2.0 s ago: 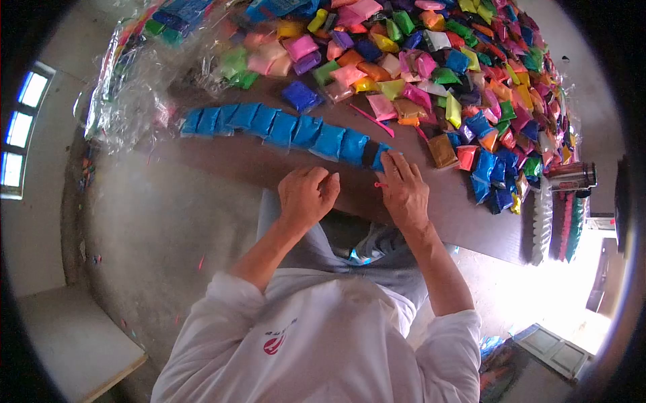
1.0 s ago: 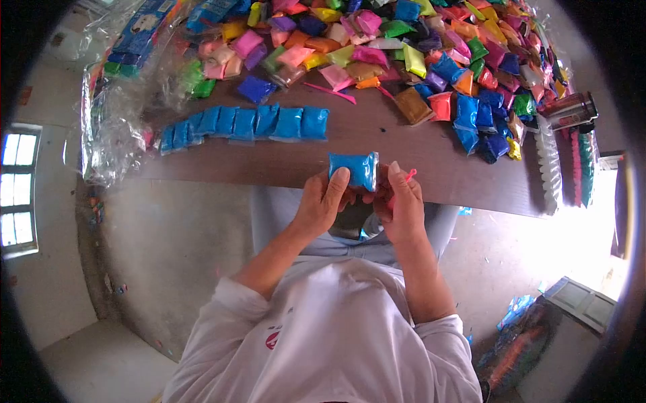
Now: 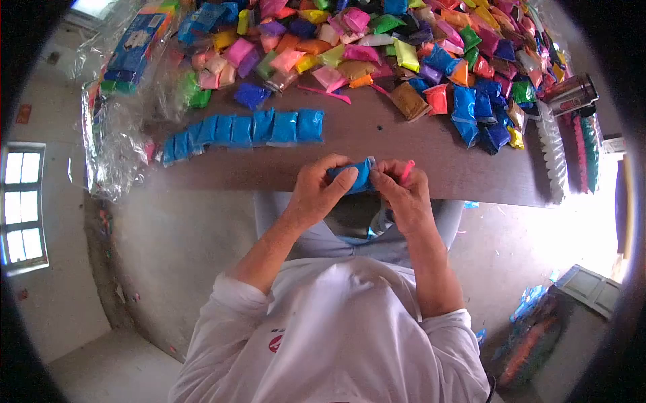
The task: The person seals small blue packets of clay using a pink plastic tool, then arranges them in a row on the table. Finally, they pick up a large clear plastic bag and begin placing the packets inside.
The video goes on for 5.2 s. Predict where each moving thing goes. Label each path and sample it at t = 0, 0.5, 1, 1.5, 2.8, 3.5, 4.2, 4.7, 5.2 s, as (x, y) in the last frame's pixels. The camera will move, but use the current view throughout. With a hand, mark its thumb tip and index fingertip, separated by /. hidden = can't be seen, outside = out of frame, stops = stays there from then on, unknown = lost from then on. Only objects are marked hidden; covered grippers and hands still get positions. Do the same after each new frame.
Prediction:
pink plastic tool: (406, 173) (404, 172) (399, 168) (395, 169) (397, 159) (399, 158) (395, 154) (394, 155) (402, 153)
left hand: (355, 174)/(352, 166) (361, 163)/(360, 164) (359, 164)/(356, 165) (349, 151)/(355, 171) (352, 151)/(358, 166) (356, 157)/(359, 169) (361, 160)/(356, 174) stops
right hand: (374, 174)/(373, 177) (377, 169)/(373, 181) (374, 166)/(370, 172) (365, 168)/(363, 159) (372, 159)/(371, 176) (371, 165)/(373, 176) (374, 172)/(371, 170) (371, 172)/(369, 169) (373, 170)/(378, 169)

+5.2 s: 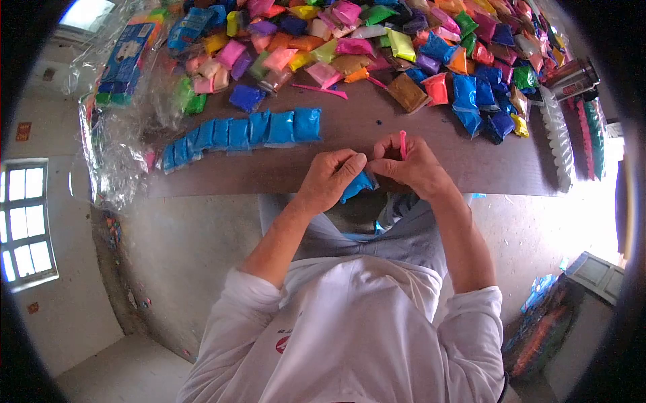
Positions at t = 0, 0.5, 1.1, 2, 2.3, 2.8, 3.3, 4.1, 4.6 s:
pink plastic tool: (403, 147) (401, 152) (398, 155) (396, 154) (417, 157) (406, 163) (407, 157) (403, 158) (398, 159)
right hand: (373, 166)/(379, 166) (373, 169)/(376, 166) (369, 168)/(371, 166) (368, 165)/(369, 167) (429, 122)/(402, 142) (388, 163)/(391, 165) (392, 161)/(394, 163) (385, 168)/(387, 168) (382, 174)/(383, 172)

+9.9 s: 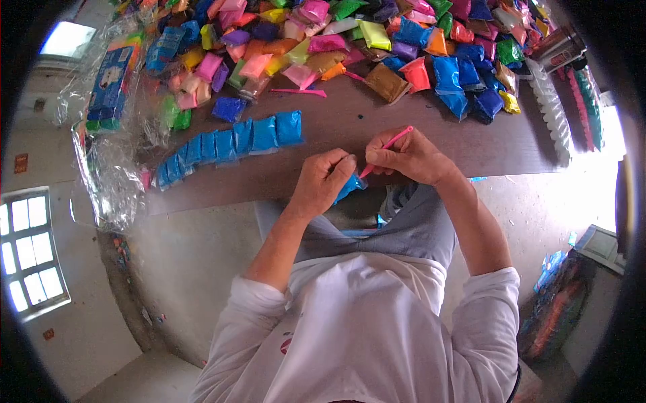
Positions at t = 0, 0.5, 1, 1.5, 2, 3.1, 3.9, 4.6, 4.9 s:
blue clay packet: (351, 185) (351, 188) (353, 189) (347, 184) (348, 164) (317, 120) stops
pink plastic tool: (386, 148) (383, 155) (386, 154) (403, 137) (377, 139) (313, 152) (394, 131) (383, 133) (381, 133)
left hand: (354, 160)/(347, 173) (354, 162)/(344, 176) (357, 164)/(347, 176) (350, 156)/(350, 169) (335, 147)/(344, 167) (216, 171)/(227, 175) (227, 175)/(228, 188) stops
right hand: (370, 158)/(371, 163) (367, 172)/(368, 173) (376, 167)/(375, 173) (393, 138)/(389, 154) (368, 147)/(366, 162) (322, 144)/(319, 144) (386, 126)/(382, 142) (372, 131)/(369, 144) (370, 130)/(369, 143)

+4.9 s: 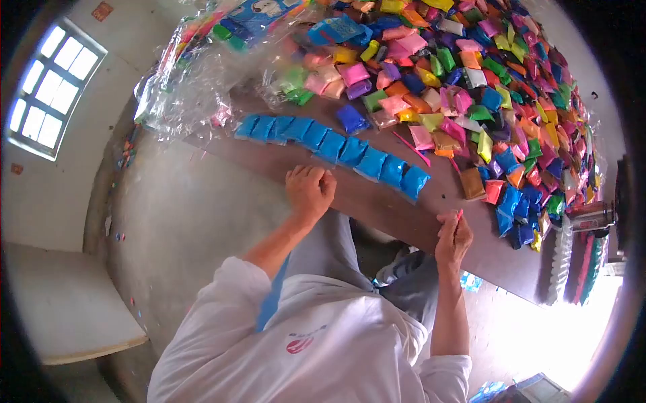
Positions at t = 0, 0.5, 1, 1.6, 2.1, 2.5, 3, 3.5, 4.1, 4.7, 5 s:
pink plastic tool: (457, 218) (420, 224) (376, 174) (321, 153) (283, 136) (261, 141) (453, 168) hidden hidden hidden hidden
white clay packet: (452, 27) (452, 27) (452, 27) (452, 27) (452, 27) (452, 27) (452, 27) (452, 27) (444, 25) (436, 77) (436, 77)
left hand: (326, 172)/(322, 180) (327, 173)/(322, 180) (323, 174)/(320, 179) (327, 182)/(320, 181) (328, 181)/(322, 173) (331, 186)/(326, 175) (327, 177)/(323, 180) stops
right hand: (454, 212)/(444, 219) (425, 223)/(429, 202) (389, 174)/(380, 156) (333, 148)/(321, 133) (296, 137)/(279, 122) (274, 137)/(260, 129) (451, 174)/(452, 164) (470, 135)/(471, 128) (450, 37)/(454, 35) (458, 29)/(463, 24) (478, 36)/(476, 37)

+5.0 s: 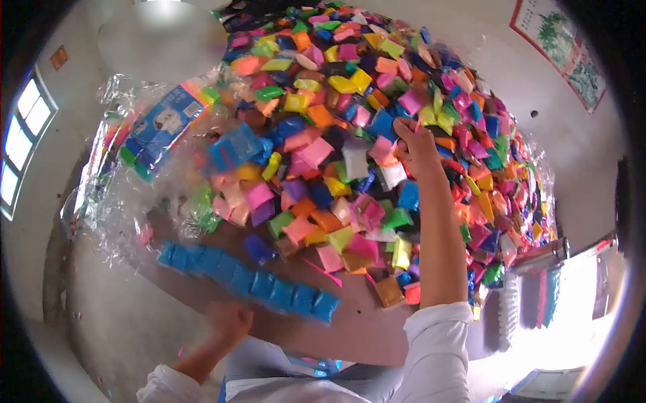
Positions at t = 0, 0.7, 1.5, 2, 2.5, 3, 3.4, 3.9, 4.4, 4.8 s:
pink plastic tool: hidden hidden (383, 333) (380, 330) (408, 312) (503, 264) hidden hidden hidden hidden
blue clay packet: (383, 125) (370, 311) (356, 327) (353, 325) (384, 305) (453, 307) hidden hidden hidden hidden
right hand: (395, 125)/(393, 126) (378, 312)/(377, 302) (364, 327)/(361, 332) (361, 325)/(357, 330) (391, 311)/(390, 310) (495, 253)/(493, 251) (418, 148)/(419, 142) (372, 149)/(372, 150) (392, 165)/(394, 163) (410, 163)/(410, 160)

